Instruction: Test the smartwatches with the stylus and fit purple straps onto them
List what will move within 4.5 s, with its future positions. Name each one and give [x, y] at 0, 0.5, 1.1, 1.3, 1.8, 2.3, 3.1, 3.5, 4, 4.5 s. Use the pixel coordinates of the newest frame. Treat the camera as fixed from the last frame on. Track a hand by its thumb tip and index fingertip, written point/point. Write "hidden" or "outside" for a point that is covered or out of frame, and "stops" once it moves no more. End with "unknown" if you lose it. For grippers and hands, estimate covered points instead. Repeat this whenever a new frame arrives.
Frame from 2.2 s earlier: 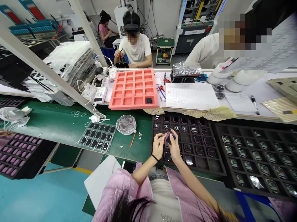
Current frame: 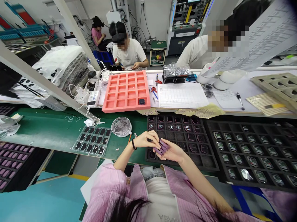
stack of purple smartwatches: [162, 147] [162, 146] [157, 151] [158, 145] [159, 139] [164, 131] [166, 133] [165, 134] [167, 135] [168, 138]
left hand: [159, 148]/[160, 149] [159, 146]/[161, 146] [155, 151]/[153, 144] [140, 135]/[140, 135] [139, 131]/[141, 130] [160, 128]/[160, 126] [161, 133]/[162, 132] [162, 138]/[164, 134] [164, 139]/[170, 129] [172, 144]/[173, 131]
right hand: [159, 139]/[155, 145] [159, 138]/[155, 144] [154, 145]/[152, 149] [155, 140]/[151, 143] [159, 133]/[155, 133] [166, 130]/[165, 123] [166, 133]/[167, 126] [167, 133]/[167, 127] [162, 137]/[166, 125] [167, 137]/[165, 134]

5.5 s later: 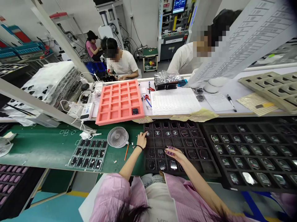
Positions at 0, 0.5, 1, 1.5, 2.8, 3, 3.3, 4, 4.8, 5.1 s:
stack of purple smartwatches: [171, 151] [171, 151] [171, 151] [171, 151] [172, 150] [169, 148] [169, 145] hidden hidden hidden
left hand: [145, 138]/[148, 132] [144, 143]/[149, 136] [143, 142]/[148, 135] [153, 136]/[157, 130] [153, 140]/[157, 133] [149, 142]/[150, 134] [167, 152]/[169, 138] [165, 146]/[166, 137] [163, 147]/[166, 141] [173, 147]/[175, 143]
right hand: [167, 149]/[167, 147] [167, 149]/[167, 147] [167, 150]/[168, 147] [167, 149]/[167, 147] [168, 149]/[168, 147] [166, 147]/[165, 144] [165, 143]/[164, 142] [180, 139]/[180, 136] [186, 137]/[188, 142] [187, 139]/[189, 141]

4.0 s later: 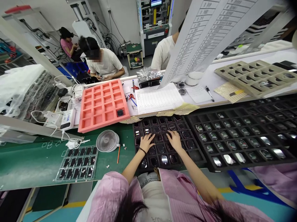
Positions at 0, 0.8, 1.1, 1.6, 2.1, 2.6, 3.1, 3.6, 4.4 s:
stack of purple smartwatches: hidden hidden hidden [176, 135] [166, 141] [148, 150] [148, 157] [147, 159] [151, 154]
left hand: [155, 144]/[155, 135] [153, 145]/[156, 138] [163, 143]/[165, 139] [126, 149]/[126, 147] [127, 150]/[127, 151] [142, 155]/[147, 153] [146, 161]/[147, 159] [130, 145]/[128, 144] [129, 151]/[129, 151]
right hand: [168, 134]/[168, 131] [174, 132]/[176, 136] [174, 133]/[177, 135] [172, 134]/[176, 133] [165, 137]/[165, 136] [147, 146]/[144, 145] [145, 153]/[143, 151] [144, 154]/[143, 154] [149, 149]/[147, 149]

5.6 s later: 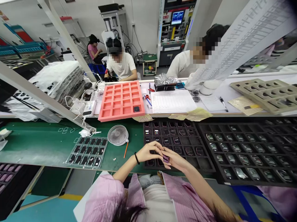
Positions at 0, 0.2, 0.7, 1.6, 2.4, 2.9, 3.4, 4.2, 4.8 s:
stack of purple smartwatches: [166, 158] [164, 158] [164, 145] [164, 150] [163, 154] [163, 155] [166, 155] stops
left hand: [163, 160]/[162, 156] [163, 160]/[159, 153] [163, 154]/[164, 140] [166, 156]/[168, 144] [160, 162]/[159, 144] [154, 152]/[155, 145] [153, 149]/[154, 146] [153, 152]/[155, 149] [153, 152]/[154, 150]
right hand: [161, 151]/[159, 151] [160, 153]/[157, 151] [159, 145]/[162, 136] [162, 152]/[159, 148] [162, 157]/[160, 152] stops

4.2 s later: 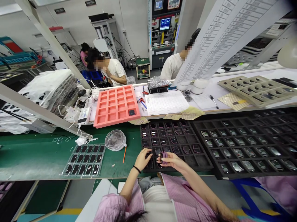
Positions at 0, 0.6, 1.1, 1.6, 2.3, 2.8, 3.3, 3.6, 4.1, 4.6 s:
stack of purple smartwatches: [164, 157] [163, 157] [163, 158] [163, 158] [163, 157] [163, 146] [165, 149] [171, 141] [176, 146] [177, 146]
left hand: [151, 154]/[153, 151] [151, 155]/[152, 152] [151, 155]/[152, 152] [151, 155]/[152, 152] [156, 149]/[158, 145] [157, 150]/[157, 143] [147, 153]/[148, 145] [157, 147]/[157, 139] [161, 150]/[162, 142] [165, 152]/[166, 145]
right hand: [162, 159]/[159, 155] [161, 159]/[159, 156] [161, 160]/[159, 156] [161, 159]/[159, 156] [161, 160]/[159, 156] [161, 150]/[161, 145] [163, 152]/[161, 145] [169, 144]/[169, 137] [173, 149]/[173, 145] [174, 150]/[174, 144]

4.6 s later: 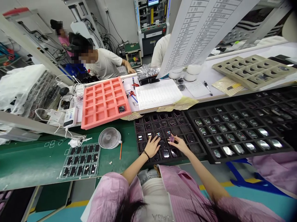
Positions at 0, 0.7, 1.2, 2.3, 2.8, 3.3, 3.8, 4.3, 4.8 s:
orange stylus: [121, 151] [121, 151] [121, 151] [121, 151] [121, 149] [128, 153] [129, 143] [138, 136] [138, 135]
stack of purple smartwatches: [171, 139] [175, 137] [185, 126] hidden hidden hidden hidden hidden hidden
purple smartwatch: hidden hidden hidden hidden hidden [137, 123] [143, 131] [142, 126] [143, 126]
left hand: [160, 146]/[161, 138] [178, 142]/[179, 133] [182, 132]/[181, 125] [162, 138]/[164, 133] [121, 152]/[121, 150] [127, 154]/[130, 150] [128, 145]/[131, 144] [139, 134]/[142, 135] [138, 135]/[143, 136]
right hand: [168, 142]/[168, 136] [177, 137]/[173, 135] [188, 123]/[182, 126] [175, 136]/[175, 129] [137, 121]/[139, 119] [134, 124]/[136, 123] [140, 126]/[141, 127] [139, 122]/[141, 124] [140, 120]/[142, 124]

